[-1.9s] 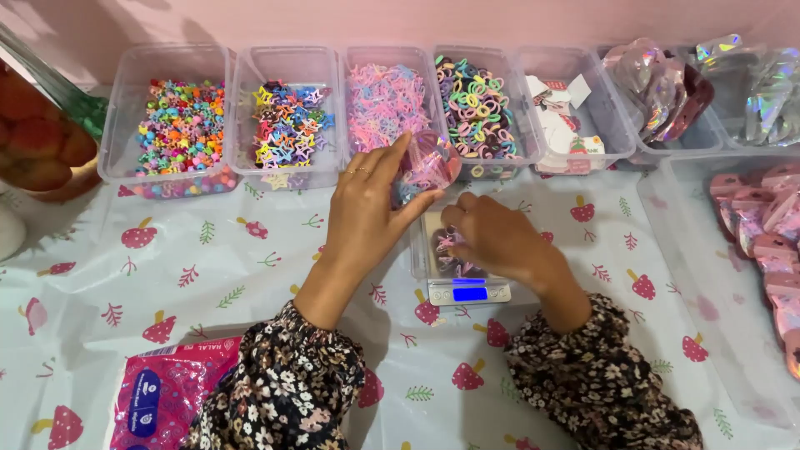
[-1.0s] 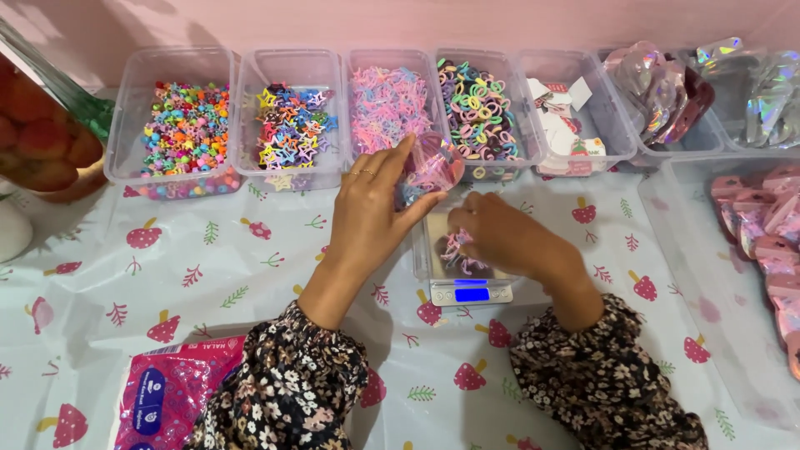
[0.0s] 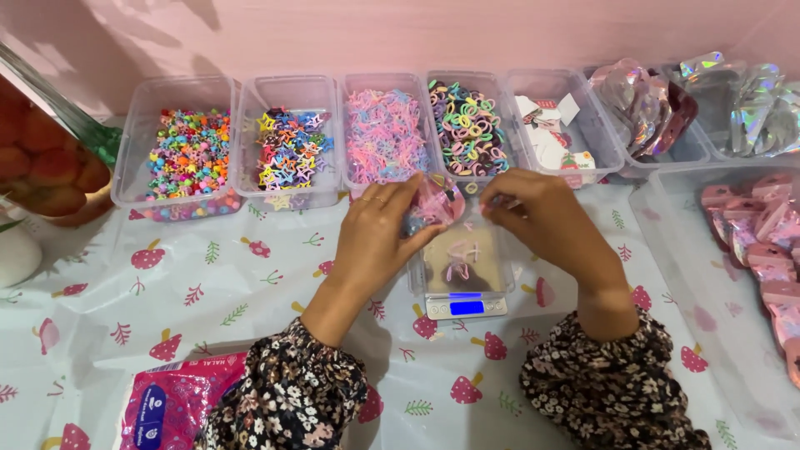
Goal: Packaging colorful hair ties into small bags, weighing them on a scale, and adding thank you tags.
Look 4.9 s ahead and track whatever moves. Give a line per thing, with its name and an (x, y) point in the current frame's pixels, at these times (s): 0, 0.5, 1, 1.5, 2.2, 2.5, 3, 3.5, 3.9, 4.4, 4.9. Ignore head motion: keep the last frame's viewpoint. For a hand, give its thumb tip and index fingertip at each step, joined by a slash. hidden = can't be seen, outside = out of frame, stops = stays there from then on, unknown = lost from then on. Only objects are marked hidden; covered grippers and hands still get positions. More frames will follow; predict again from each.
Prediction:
pink holographic zip pouch: (434, 206) (446, 219) (447, 218) (450, 216) (443, 220) (447, 219) (438, 249) (445, 246) (439, 239) (405, 202) (406, 202)
bunch of thin pastel hair ties: (490, 205) (451, 214) (450, 216) (452, 216) (440, 230) (441, 231) (437, 256) (434, 261) (435, 248) (400, 214) (401, 217)
left hand: (443, 229)/(423, 174) (453, 242)/(442, 191) (454, 242)/(443, 190) (455, 240)/(442, 186) (454, 240)/(445, 188) (456, 241)/(445, 186) (442, 193)/(460, 218) (442, 214)/(441, 260) (434, 209)/(468, 259) (372, 165)/(435, 190) (374, 168)/(432, 190)
right hand: (487, 214)/(480, 205) (464, 210)/(449, 209) (468, 215)/(456, 190) (478, 204)/(462, 182) (468, 232)/(454, 141) (460, 234)/(454, 143) (467, 245)/(439, 173) (447, 256)/(436, 168) (459, 234)/(448, 177) (483, 231)/(461, 220) (474, 251)/(454, 246)

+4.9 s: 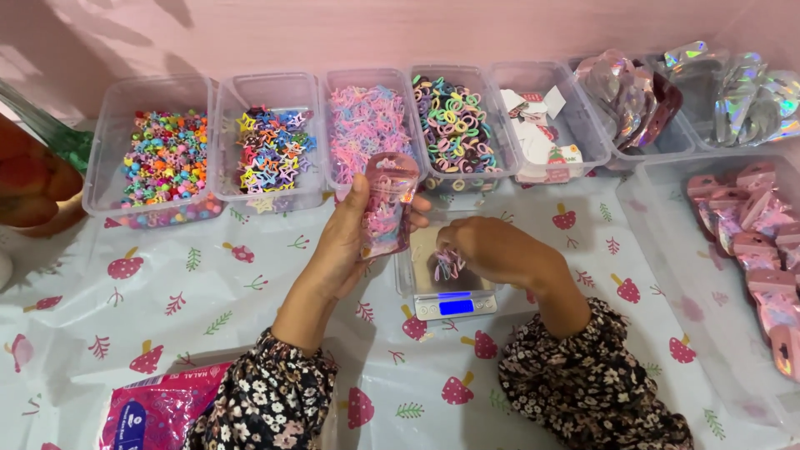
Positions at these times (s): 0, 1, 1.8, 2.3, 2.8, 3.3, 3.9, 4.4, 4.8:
pink holographic zip pouch: (388, 205) (389, 205) (389, 207) (391, 208) (394, 208) (401, 213) (435, 250) stops
bunch of thin pastel hair ties: (384, 221) (386, 221) (387, 224) (388, 224) (391, 223) (397, 228) (432, 257) stops
small bunch of thin pastel hair ties: (448, 261) (435, 264) (431, 269) (434, 265) (425, 254) (447, 237) (459, 205) (449, 226) (444, 230)
left hand: (353, 171)/(415, 192) (357, 172)/(419, 193) (359, 174)/(422, 191) (361, 173)/(421, 190) (364, 175)/(425, 195) (377, 179)/(434, 206) (427, 208)/(471, 240) (418, 206)/(464, 237) (418, 204)/(469, 239)
right hand: (462, 251)/(441, 246) (446, 279)/(433, 254) (435, 262)/(429, 253) (437, 279)/(430, 251) (439, 271)/(430, 262) (450, 255)/(450, 257) (457, 203)/(450, 201) (460, 206)/(439, 201) (470, 213)/(441, 199)

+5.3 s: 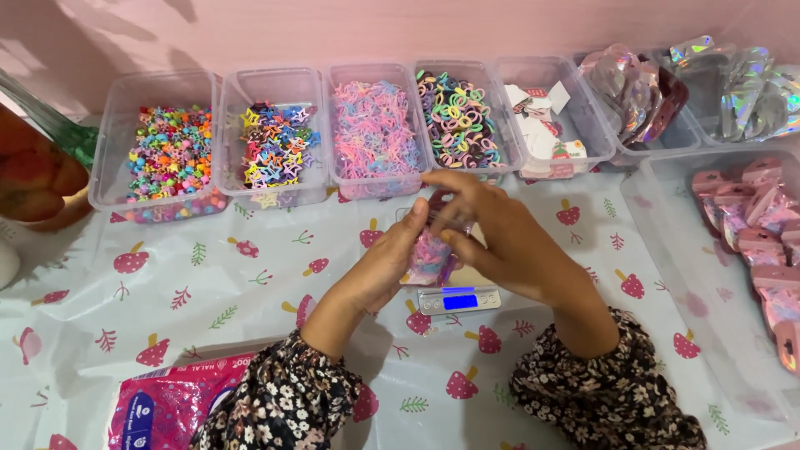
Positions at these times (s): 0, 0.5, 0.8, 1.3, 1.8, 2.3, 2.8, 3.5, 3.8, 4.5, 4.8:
pink holographic zip pouch: (431, 245) (444, 227) (446, 228) (446, 229) (442, 220) (446, 238) (457, 248) (681, 253) outside hidden hidden
bunch of thin pastel hair ties: (429, 256) (441, 247) (443, 250) (443, 252) (441, 240) (447, 250) (461, 260) (674, 262) outside hidden hidden
left hand: (427, 194)/(449, 205) (454, 231)/(464, 204) (452, 230)/(462, 207) (451, 225)/(462, 210) (439, 213)/(452, 197) (440, 213)/(444, 210) (446, 219)/(443, 220) (392, 203)/(399, 201) (397, 206)/(400, 210) (322, 183)/(338, 189) (320, 191)/(339, 197)
right hand: (448, 235)/(423, 175) (467, 219)/(456, 153) (457, 223)/(440, 160) (458, 224)/(436, 164) (460, 204)/(458, 148) (458, 213)/(443, 172) (460, 218)/(455, 181) (719, 236)/(687, 219) outside (777, 171)/(757, 163) (674, 133)/(656, 130)

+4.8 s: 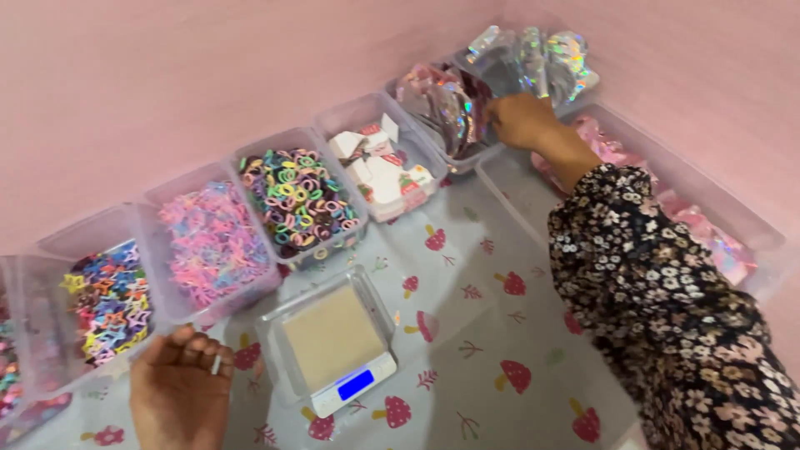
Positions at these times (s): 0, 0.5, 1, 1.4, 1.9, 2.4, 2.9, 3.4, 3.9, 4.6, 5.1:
pink holographic zip pouch: hidden (481, 107) (459, 81) (461, 101) (487, 119) (314, 207) (219, 375) (215, 375) (210, 352) (205, 347) (195, 350)
left hand: (161, 341)/(187, 336) (169, 341)/(190, 335) (169, 338)/(188, 332) (170, 338)/(189, 334) (173, 338)/(192, 332) (186, 333)/(210, 321) (148, 347)/(241, 310) (163, 331)/(251, 289) (167, 335)/(235, 301) (161, 339)/(229, 301) (147, 339)/(211, 299)
right hand: (498, 123)/(486, 123) (505, 108)/(489, 112) (471, 41)/(485, 45) (478, 59)/(494, 69) (517, 83)/(502, 83) (321, 156)/(305, 156) (189, 328)/(173, 324) (208, 355)/(211, 343) (264, 221)/(249, 219) (425, 157)/(419, 166) (270, 167)/(247, 169)

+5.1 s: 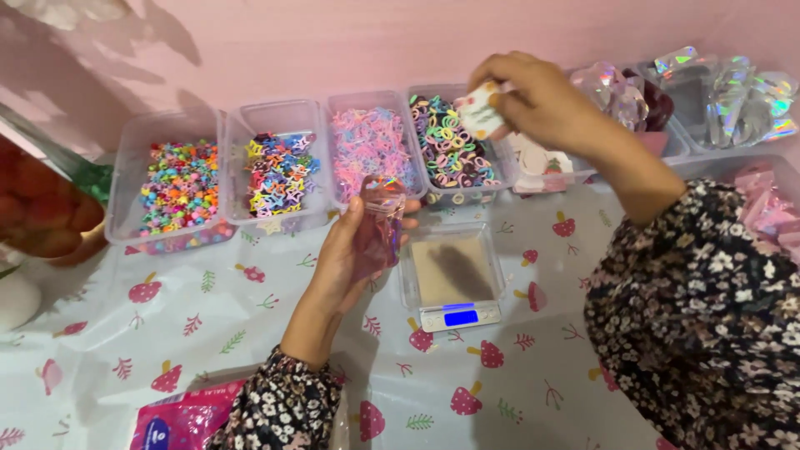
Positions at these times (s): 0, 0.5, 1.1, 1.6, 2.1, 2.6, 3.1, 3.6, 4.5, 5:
pink holographic zip pouch: (380, 225) (362, 227) (371, 228) (366, 221) (304, 202) (312, 199) (314, 201) (313, 205) stops
white floral thank-you tag: (481, 110) (356, 164) (367, 218) (354, 238) (311, 228) (318, 224) (318, 229) stops
bunch of thin pink and blue hair ties: hidden hidden hidden hidden hidden (373, 165) (389, 144) (453, 210) (442, 267) (440, 269)
left hand: (359, 198)/(400, 191) (327, 193)/(383, 186) (343, 192)/(383, 192) (334, 197)/(377, 188) (255, 180)/(316, 164) (265, 176)/(321, 154) (268, 177)/(326, 154) (265, 179)/(331, 161) (271, 181)/(337, 168) (272, 178)/(340, 167)
right hand: (492, 97)/(472, 93) (377, 151)/(371, 145) (384, 190)/(375, 191) (373, 207)/(332, 174) (363, 156)/(358, 146) (372, 176)/(360, 161) (387, 142)/(381, 127) (447, 219)/(441, 201) (466, 248)/(434, 244) (466, 250)/(435, 246)

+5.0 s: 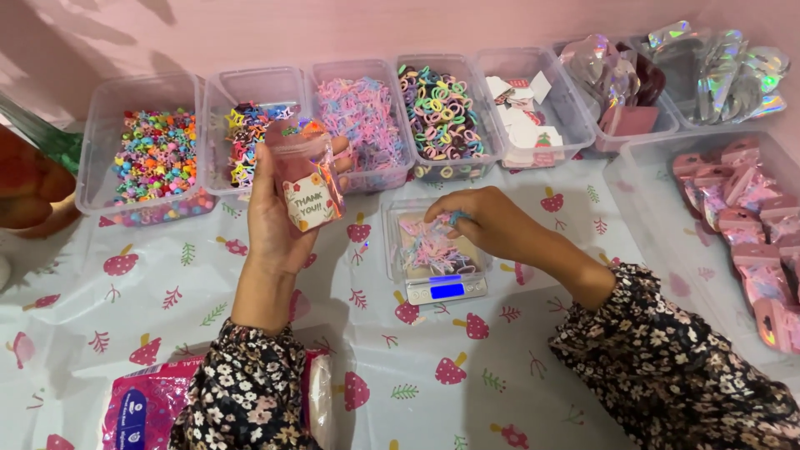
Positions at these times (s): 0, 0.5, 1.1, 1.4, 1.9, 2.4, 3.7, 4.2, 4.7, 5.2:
pink holographic zip pouch: (305, 176) (306, 177) (306, 176) (303, 174) (298, 171) (311, 175) (339, 188) (399, 224) (407, 222) (378, 202)
white floral thank-you tag: (310, 201) (309, 202) (311, 201) (307, 200) (302, 199) (315, 202) (339, 214) (390, 244) (394, 242) (370, 227)
left hand: (256, 141)/(328, 133) (259, 142)/(328, 132) (257, 143)/(322, 127) (254, 142)/(320, 126) (254, 143)/(310, 124) (266, 147)/(326, 129) (296, 156)/(352, 138) (386, 187)/(437, 191) (397, 194)/(429, 194) (353, 168)/(406, 175)
right hand: (458, 223)/(426, 218) (460, 224)/(433, 220) (456, 217)/(436, 212) (442, 185)/(424, 178) (364, 118)/(330, 72) (474, 225)/(457, 181) (479, 195)/(462, 156) (424, 216)/(395, 173) (432, 212)/(405, 176) (450, 241)/(433, 225)

